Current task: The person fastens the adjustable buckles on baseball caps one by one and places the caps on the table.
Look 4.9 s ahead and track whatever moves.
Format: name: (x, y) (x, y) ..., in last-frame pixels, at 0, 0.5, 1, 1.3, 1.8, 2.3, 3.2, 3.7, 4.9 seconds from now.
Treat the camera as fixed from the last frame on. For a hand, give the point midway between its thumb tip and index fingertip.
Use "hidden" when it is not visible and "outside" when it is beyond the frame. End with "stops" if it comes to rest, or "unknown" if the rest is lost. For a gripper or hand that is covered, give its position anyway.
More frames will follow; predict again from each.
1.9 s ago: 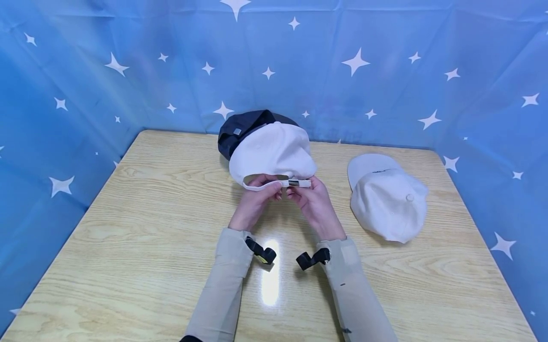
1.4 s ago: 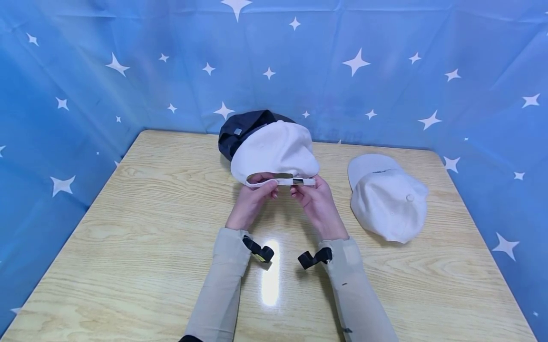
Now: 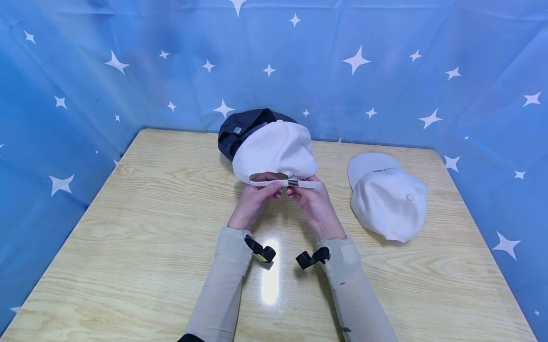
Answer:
right hand: (299, 180) (306, 178) (304, 179) (303, 178) (302, 179) (302, 180) (303, 179) (301, 179) (290, 187)

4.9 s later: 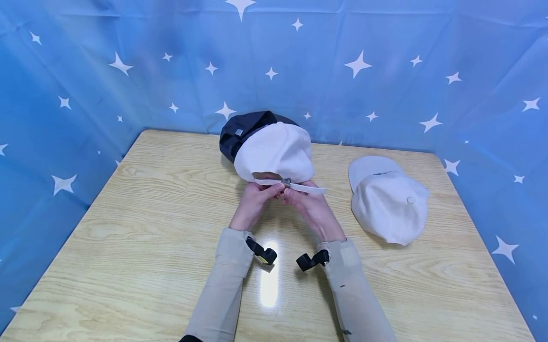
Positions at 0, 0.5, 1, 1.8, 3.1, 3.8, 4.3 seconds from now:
white baseball cap with COLORADO lettering: (274, 152) (274, 152) (274, 153) (274, 154) (273, 163) (292, 172) (313, 178)
left hand: (289, 184) (289, 184) (290, 185) (291, 185) (260, 174) (267, 165) (289, 176)
right hand: (292, 189) (294, 186) (296, 183) (297, 182) (315, 172) (327, 177) (349, 174)

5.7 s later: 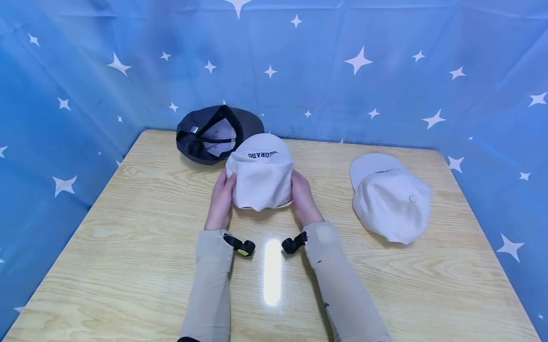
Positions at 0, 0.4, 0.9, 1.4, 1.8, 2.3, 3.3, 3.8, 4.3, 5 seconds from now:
white baseball cap with COLORADO lettering: (260, 174) (246, 172) (243, 172) (239, 180) stops
dark navy baseball cap: (217, 134) (208, 133) (207, 133) (207, 133) (208, 133) (201, 135) (164, 141) (172, 128) (265, 133) (320, 158)
left hand: (238, 166) (223, 165) (212, 166) (208, 160) (206, 159) (184, 159) (148, 150) (139, 149) (218, 144) (292, 164)
right hand: (293, 168) (283, 169) (281, 171) (301, 173) (313, 184) (313, 184) (314, 186) (315, 186) (330, 177) (347, 185)

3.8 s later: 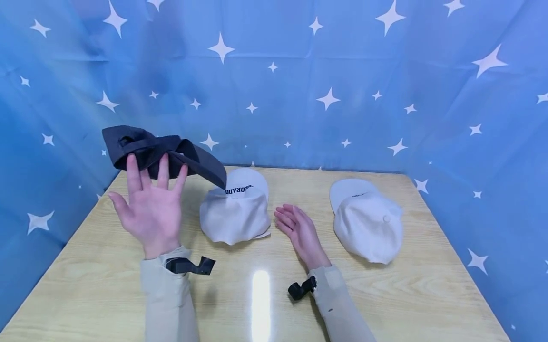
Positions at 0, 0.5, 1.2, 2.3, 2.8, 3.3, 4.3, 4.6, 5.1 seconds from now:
dark navy baseball cap: (161, 156) (246, 158) (298, 180) (305, 196) (302, 208) (298, 204) (286, 187) (288, 192) (291, 195)
left hand: (128, 175) (204, 168) (271, 186) (278, 206) (282, 225) (284, 220) (269, 212) (297, 234) (302, 245)
right hand: (296, 207) (309, 198) (325, 205) (335, 204) (331, 205) unknown

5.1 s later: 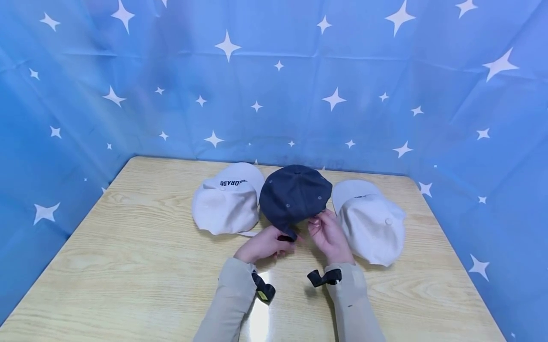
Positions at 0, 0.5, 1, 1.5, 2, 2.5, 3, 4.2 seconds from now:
dark navy baseball cap: (295, 195) (290, 194) (289, 186) (285, 182) (283, 180) (282, 179) (285, 182) (286, 182)
left hand: (304, 245) (307, 246) (304, 227) (295, 213) (288, 206) (288, 204) (306, 225) (302, 229)
right hand: (323, 211) (313, 217) (320, 208) (316, 206) (315, 208) (310, 206) (315, 207) (317, 205)

